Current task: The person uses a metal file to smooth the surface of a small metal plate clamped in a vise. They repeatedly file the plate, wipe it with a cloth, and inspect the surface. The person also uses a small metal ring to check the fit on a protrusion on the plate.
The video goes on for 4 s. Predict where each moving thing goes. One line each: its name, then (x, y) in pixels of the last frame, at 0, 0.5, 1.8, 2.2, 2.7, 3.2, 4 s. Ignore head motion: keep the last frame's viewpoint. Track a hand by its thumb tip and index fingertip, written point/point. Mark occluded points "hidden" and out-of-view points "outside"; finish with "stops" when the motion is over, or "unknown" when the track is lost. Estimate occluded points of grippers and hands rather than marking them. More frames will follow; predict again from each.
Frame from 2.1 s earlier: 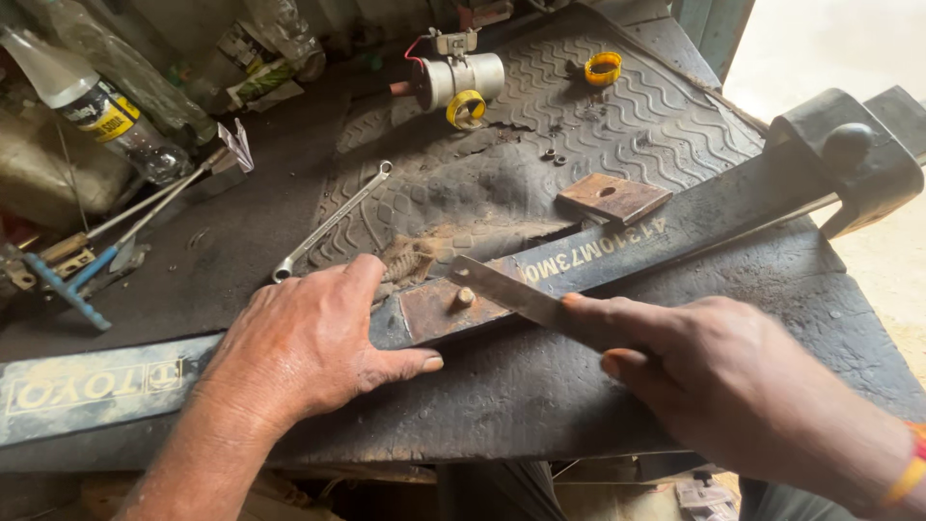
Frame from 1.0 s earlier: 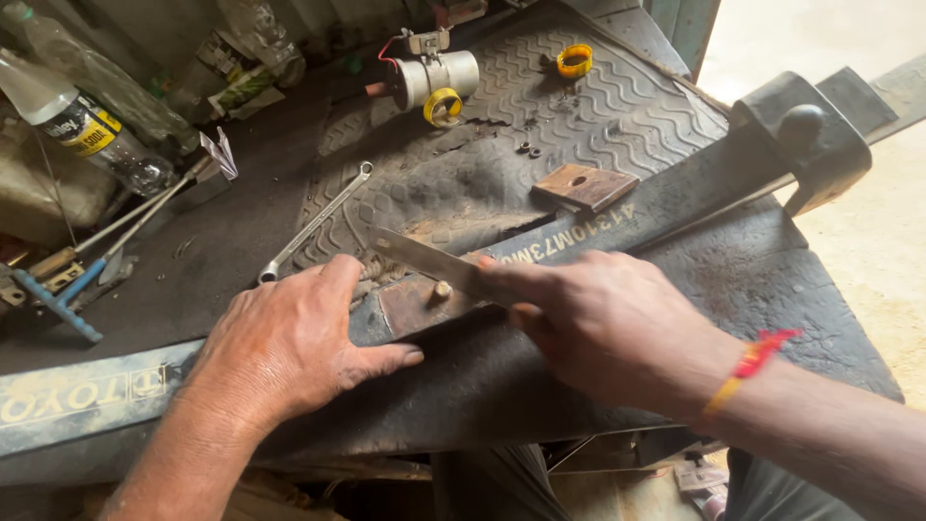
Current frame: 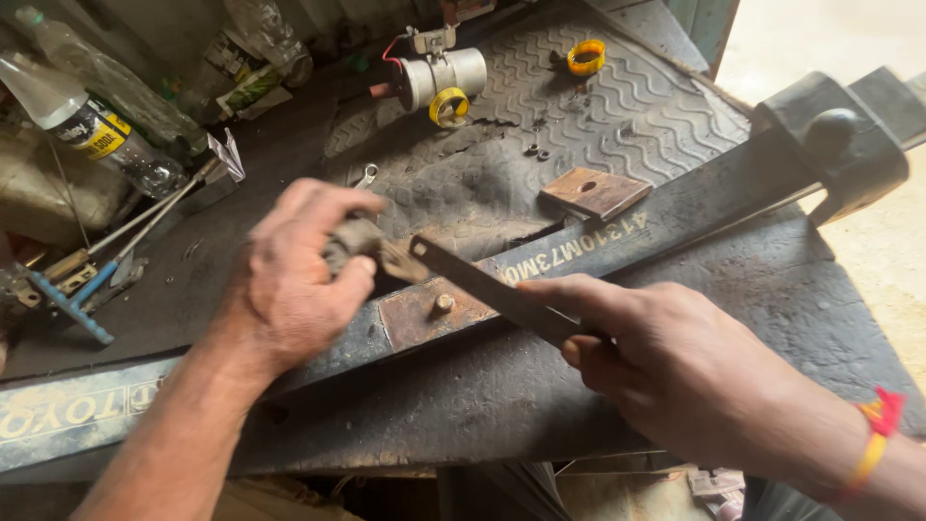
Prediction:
flat steel hacksaw blade: (532, 314) (504, 285) (471, 267) (486, 271) (485, 267) (456, 271) (397, 278)
dirty brown rag: (369, 250) (333, 267) (282, 303) (237, 319) (181, 338) (151, 363) (196, 385)
left hand: (361, 255)/(370, 230) (378, 256)/(367, 260) (358, 282)/(346, 283) (377, 302)/(364, 305) (380, 316)/(362, 332) (351, 339)/(331, 351) (306, 379)/(289, 378)
right hand: (571, 350)/(526, 283) (588, 323)/(551, 258) (576, 296)/(531, 244) (589, 289)/(538, 242) (577, 271)/(537, 239) (545, 253)/(492, 231) (471, 235)/(434, 231)

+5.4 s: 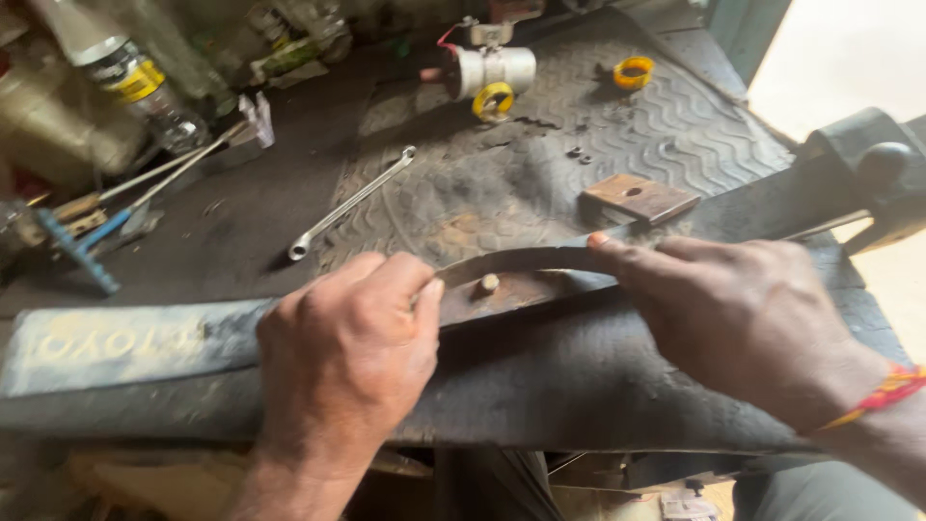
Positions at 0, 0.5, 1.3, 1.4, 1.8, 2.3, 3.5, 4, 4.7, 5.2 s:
flat steel hacksaw blade: (543, 258) (543, 260) (534, 268) (536, 267) (532, 263) (544, 285) (560, 279) (557, 277) (539, 269) (519, 270)
dirty brown rag: hidden hidden (403, 373) (410, 369) (408, 362) (423, 354) (437, 328) (432, 350) (416, 335) (410, 354)
left hand: (440, 278)/(420, 291) (442, 276)/(425, 285) (429, 260)/(411, 257) (430, 262)/(411, 263) (432, 260)/(413, 261) (440, 263)/(416, 266) (471, 235)/(439, 242) (475, 233)/(441, 241) (455, 239)/(420, 243) (421, 278)/(390, 285)
right hand: (640, 268)/(592, 227) (643, 282)/(600, 239) (644, 311)/(599, 249) (648, 321)/(600, 254) (653, 324)/(604, 261) (636, 358)/(595, 285) (646, 362)/(619, 297) (647, 353)/(624, 298) (626, 346)/(602, 295) (614, 307)/(574, 264)

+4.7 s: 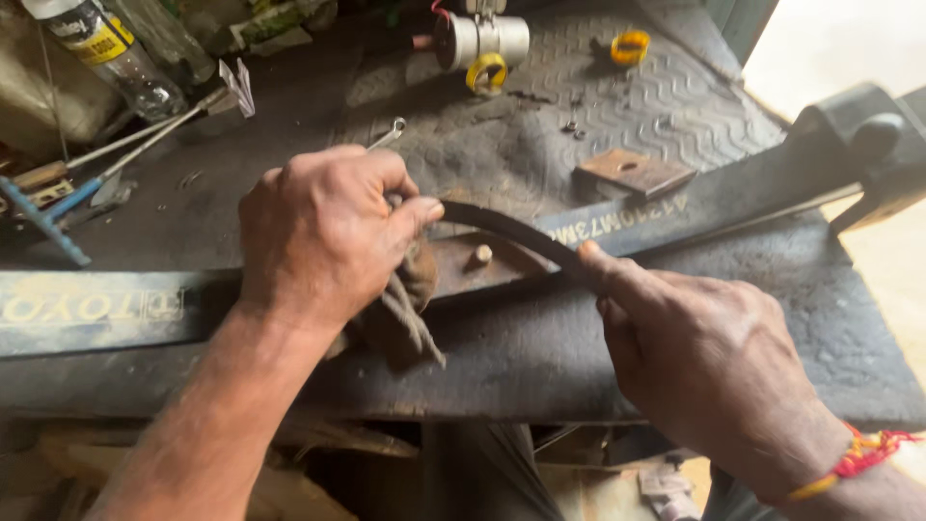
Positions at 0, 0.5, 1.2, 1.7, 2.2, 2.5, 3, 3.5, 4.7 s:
flat steel hacksaw blade: (524, 234) (505, 233) (471, 224) (467, 223) (456, 220) (469, 230) (412, 161) (476, 300) (303, 298)
dirty brown rag: (401, 297) (395, 315) (372, 345) (370, 345) (360, 346) (400, 390) (271, 423) (510, 437) hidden
left hand: (440, 203)/(405, 207) (406, 241)/(375, 248) (371, 284)/(352, 291) (372, 292)/(368, 278) (353, 266)/(337, 260) (396, 328)/(382, 284) (252, 389)/(225, 354) (454, 389)/(446, 304) (312, 289)/(323, 254)
right hand: (608, 311)/(585, 262) (597, 270)/(559, 229) (561, 195)/(516, 188) (545, 204)/(521, 171) (527, 203)/(490, 176) (530, 194)/(498, 187) (546, 144)/(534, 117) (497, 315)/(502, 295) (691, 195)/(663, 167)

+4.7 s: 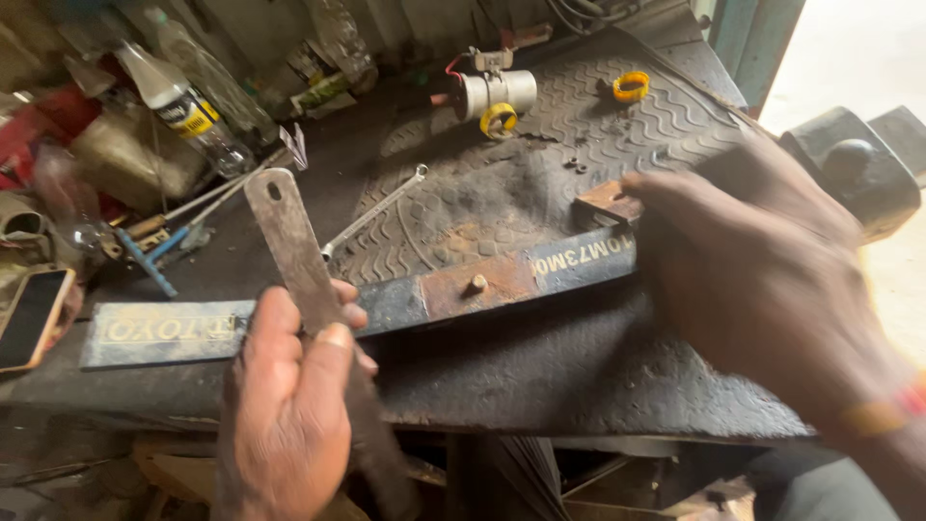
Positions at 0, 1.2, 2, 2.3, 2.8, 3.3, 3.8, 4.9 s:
flat steel hacksaw blade: (330, 333) (354, 390) (346, 409) (337, 393) (371, 400) (366, 413) stops
left hand: (336, 325)/(347, 295) (389, 332)/(381, 271) (427, 304)/(433, 253) (429, 294)/(435, 251) (442, 310)/(446, 262) (438, 327)/(444, 277) (442, 311)/(445, 272) (431, 311)/(430, 264)
right hand: (675, 229)/(648, 205) (625, 240)/(609, 215) (628, 233)/(607, 203) (633, 240)/(608, 205) (643, 230)/(619, 202) (633, 232)/(618, 208) (615, 247)/(597, 225) (572, 231)/(585, 225)

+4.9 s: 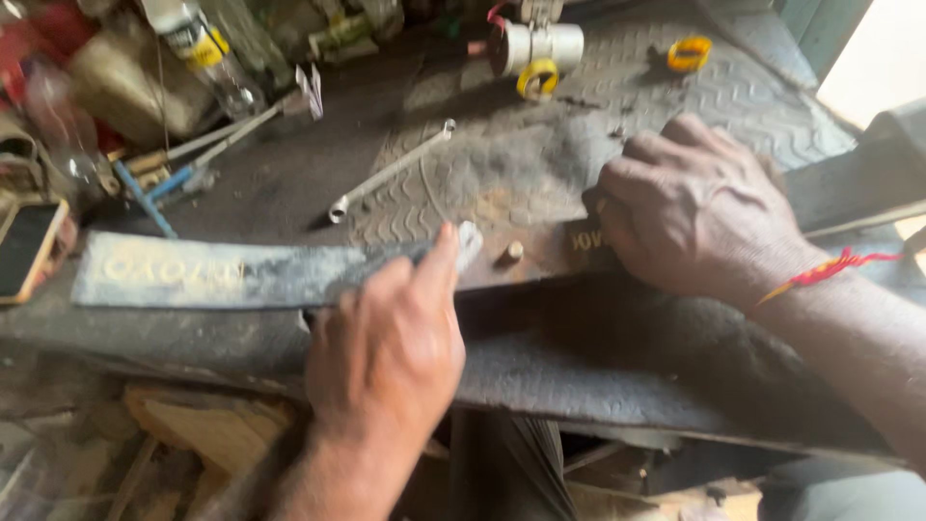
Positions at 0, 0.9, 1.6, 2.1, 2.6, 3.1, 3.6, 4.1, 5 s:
flat steel hacksaw blade: (369, 376) (344, 365) (359, 358) (380, 373) (388, 377) (455, 387) (552, 334) (728, 283) (683, 359)
dirty brown rag: hidden (770, 169) (762, 171) (757, 172) (760, 173) (778, 172) hidden hidden (636, 232)
left hand: (446, 275)/(448, 224) (440, 271)/(441, 225) (464, 254)/(479, 216) (470, 283)/(471, 234) (453, 293)/(456, 251) (492, 329)/(492, 272) (517, 233)/(548, 191) (683, 131)/(671, 124) (517, 173)/(517, 183)
right hand: (604, 202)/(619, 196) (612, 201)/(626, 196) (606, 201)/(627, 201) (598, 209)/(615, 204) (600, 209)/(614, 204) (613, 201)/(628, 194) (664, 323)/(648, 216) (737, 274)/(702, 219) (661, 314)/(657, 246)

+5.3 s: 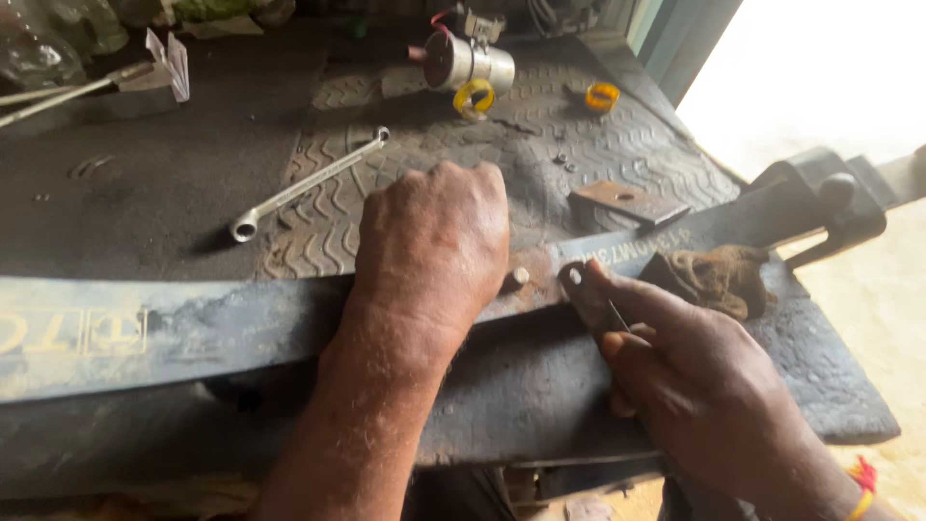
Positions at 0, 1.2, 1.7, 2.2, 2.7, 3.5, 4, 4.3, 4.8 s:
flat steel hacksaw blade: (637, 379) (602, 387) (601, 385) (594, 376) (679, 348) (634, 346) (625, 347) (624, 387) (636, 371)
left hand: (477, 206)/(472, 219) (470, 194)/(466, 213) (474, 202)/(466, 216) (471, 201)/(459, 207) (461, 196)/(461, 210) (461, 201)/(455, 195) (451, 191)/(450, 195) stops
right hand: (606, 352)/(590, 282) (580, 358)/(556, 288) (574, 350)/(554, 283) (576, 356)/(547, 285) (637, 343)/(614, 285) (610, 340)/(565, 292) (587, 347)/(551, 294) (591, 397)/(553, 336) (592, 380)/(558, 305)

